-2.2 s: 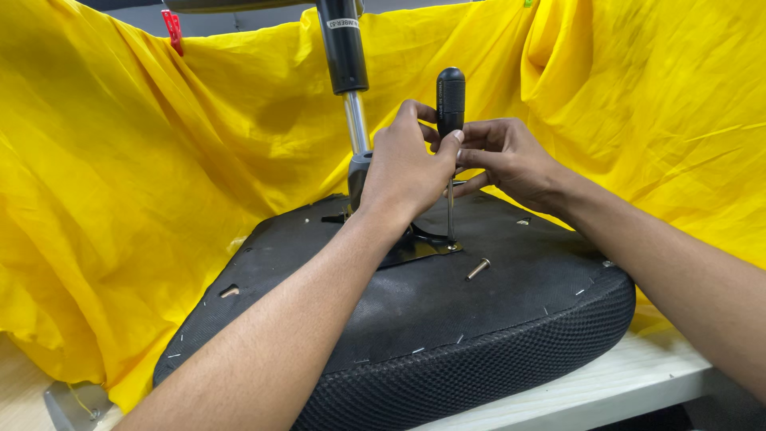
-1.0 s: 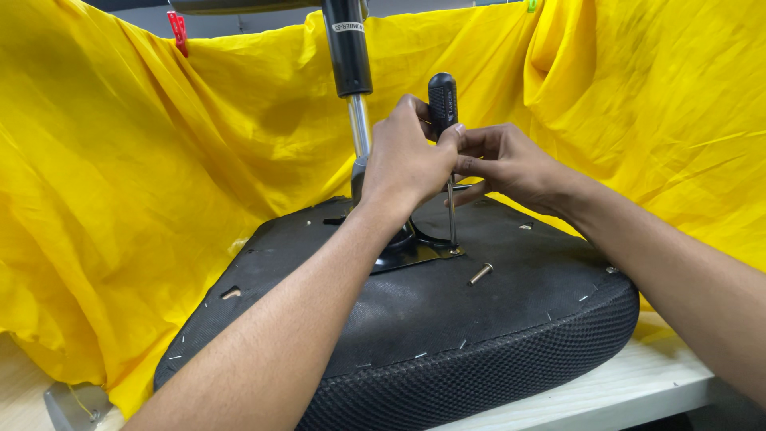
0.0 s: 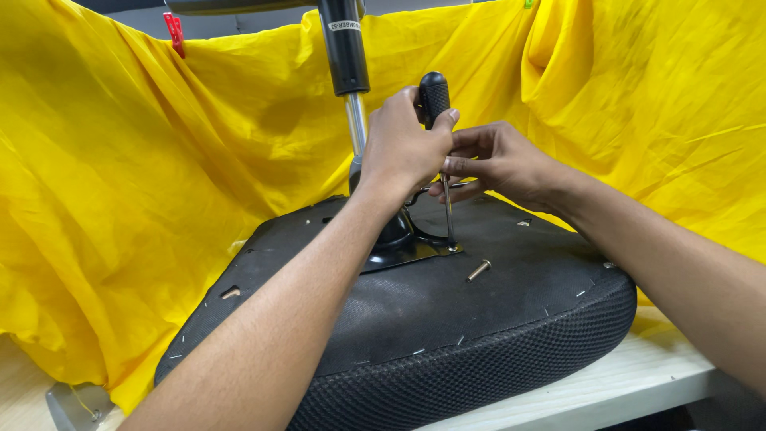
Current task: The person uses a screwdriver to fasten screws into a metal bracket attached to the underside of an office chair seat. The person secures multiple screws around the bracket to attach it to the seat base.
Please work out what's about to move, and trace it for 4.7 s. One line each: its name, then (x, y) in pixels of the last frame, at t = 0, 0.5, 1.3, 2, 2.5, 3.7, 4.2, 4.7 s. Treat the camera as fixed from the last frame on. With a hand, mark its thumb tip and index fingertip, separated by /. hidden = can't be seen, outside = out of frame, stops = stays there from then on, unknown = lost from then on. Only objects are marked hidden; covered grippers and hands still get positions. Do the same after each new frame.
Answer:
black-handled screwdriver: (440, 138) (437, 135) (438, 133) (445, 136) (443, 133) (442, 135) (467, 129) (473, 143)
left hand: (458, 111)/(432, 113) (460, 108)/(419, 93) (469, 102)/(427, 104) (462, 106)/(443, 111) (468, 108)/(426, 111) (454, 109)/(437, 117) (471, 142)/(446, 111) (487, 273)/(487, 268)
right hand: (444, 162)/(429, 158) (443, 150)/(424, 150) (449, 157)/(434, 151) (444, 157)/(437, 154) (451, 158)/(427, 152) (437, 156)/(431, 160) (465, 135)/(454, 147) (469, 137)/(458, 155)

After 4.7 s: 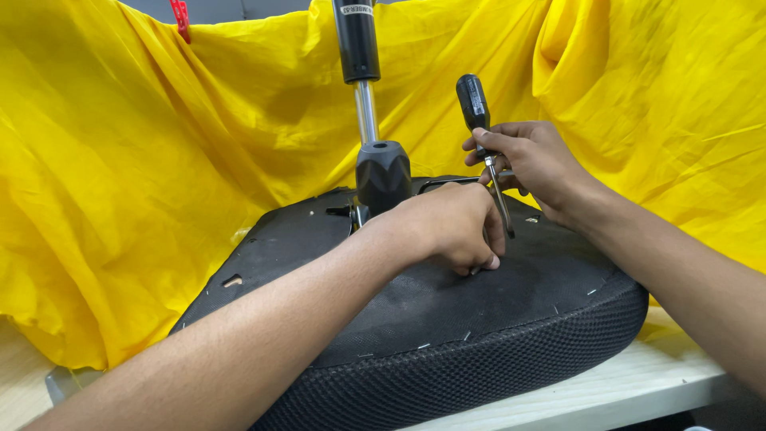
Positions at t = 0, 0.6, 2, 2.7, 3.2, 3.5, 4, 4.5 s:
black-handled screwdriver: (482, 138) (348, 117) (293, 135) (288, 135) (285, 133) (283, 131) (284, 128) (284, 148)
silver screw: (478, 268) (317, 248) (309, 260) stops
left hand: (493, 268)/(493, 263) (313, 248)/(324, 237) (301, 263)/(300, 236) (304, 262)/(298, 233) (303, 261)/(297, 235) (303, 259)/(300, 239) (302, 259)/(300, 239) (315, 235)/(309, 227)
right hand: (478, 131)/(467, 149) (338, 115)/(341, 133) (280, 140)/(300, 105) (274, 143)/(283, 106) (273, 145)/(286, 109) (270, 142)/(285, 108) (269, 137)/(289, 105) (269, 160)/(290, 127)

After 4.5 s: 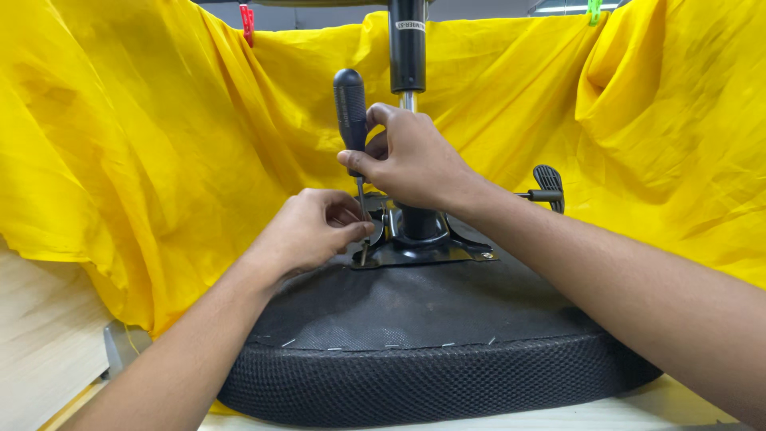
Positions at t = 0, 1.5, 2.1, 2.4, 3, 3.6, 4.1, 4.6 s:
black-handled screwdriver: (356, 148) (358, 137) (361, 138) (363, 138) stops
left hand: (371, 232)/(363, 225) (361, 252)/(366, 233) (354, 248)/(361, 227) (357, 253)/(364, 230) (360, 264)/(355, 234) (361, 261)/(357, 234) (374, 246)/(369, 244) (366, 242)/(363, 245)
right hand: (343, 157)/(362, 130) (344, 141)/(359, 123) (350, 145)/(368, 120) (351, 144)/(371, 119) (350, 141)/(369, 125) (346, 141)/(375, 127) (345, 143)/(379, 133) (365, 127)/(346, 117)

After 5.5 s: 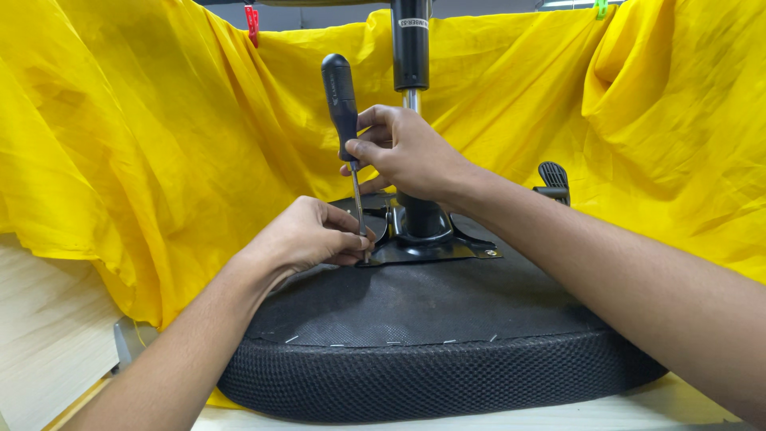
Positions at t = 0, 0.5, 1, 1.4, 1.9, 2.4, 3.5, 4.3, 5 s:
left hand: (365, 242)/(370, 241) (371, 249)/(370, 245) (367, 246)/(372, 242) (367, 211)/(371, 207) (368, 213)/(373, 209) (367, 210)/(372, 211) (362, 258)/(360, 250) (367, 258)/(364, 247) (375, 214)/(376, 212)
right hand: (350, 147)/(351, 134) (348, 147)/(363, 142) (334, 152)/(361, 139) (338, 151)/(363, 141) (356, 146)/(360, 124) (346, 145)/(356, 118) (353, 137)/(357, 110) (353, 140)/(363, 116) (331, 144)/(352, 115)

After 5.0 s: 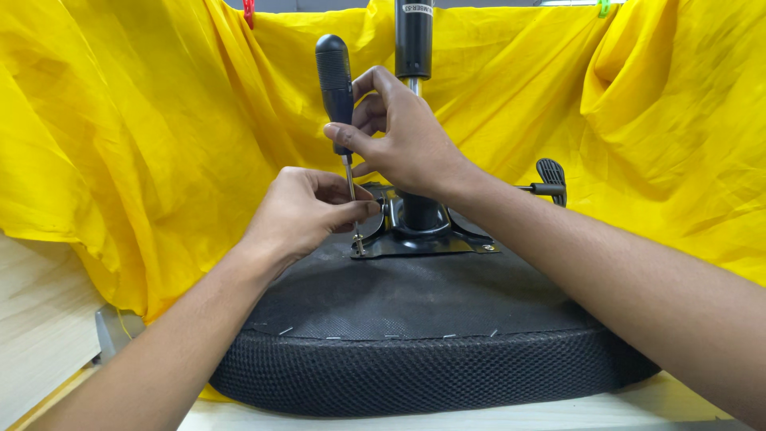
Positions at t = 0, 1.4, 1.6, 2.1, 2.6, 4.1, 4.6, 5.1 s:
black-handled screwdriver: (341, 126) (287, 112) (242, 128) (178, 159) (167, 168) (173, 164) (170, 153) (157, 155)
silver screw: (360, 245) (278, 247) (242, 278) (192, 320) (196, 323) (197, 324) (193, 333) (190, 338)
left hand: (372, 207)/(372, 205) (279, 250)/(278, 228) (240, 280)/(241, 258) (193, 318)/(191, 295) (196, 322)/(192, 289) (194, 313)/(201, 304) (194, 260)/(187, 245) (201, 245)/(183, 244)
right hand: (327, 132)/(350, 103) (286, 101)/(290, 74) (239, 114)/(242, 87) (172, 147)/(170, 113) (157, 157)/(160, 145) (162, 155)/(165, 106) (149, 152)/(163, 117) (149, 164)/(148, 156)

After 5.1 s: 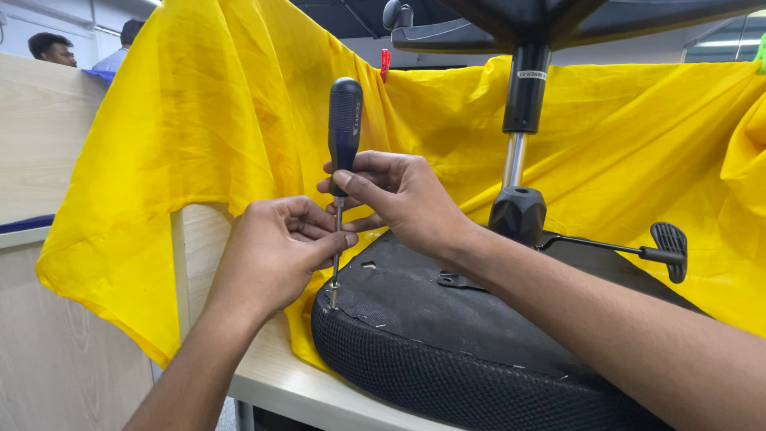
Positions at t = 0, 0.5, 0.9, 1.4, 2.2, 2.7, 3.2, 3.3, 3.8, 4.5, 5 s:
left hand: (352, 236)/(338, 235) (349, 235)/(339, 233) (350, 258)/(335, 237) (337, 301)/(340, 286) (359, 240)/(338, 240) (354, 227)/(342, 227) (347, 224)/(345, 232) (352, 224)/(346, 228) (347, 220)/(346, 229) (357, 227)/(348, 240) (349, 223)/(353, 235)
right hand: (341, 179)/(333, 173) (350, 178)/(334, 169) (351, 176)/(334, 167) (353, 178)/(336, 167) (339, 177)/(336, 182) (336, 182)/(352, 183) (343, 184)/(339, 177) (343, 184)/(340, 179) (341, 181)/(334, 180) (337, 189)/(346, 182) (339, 180)/(325, 171)

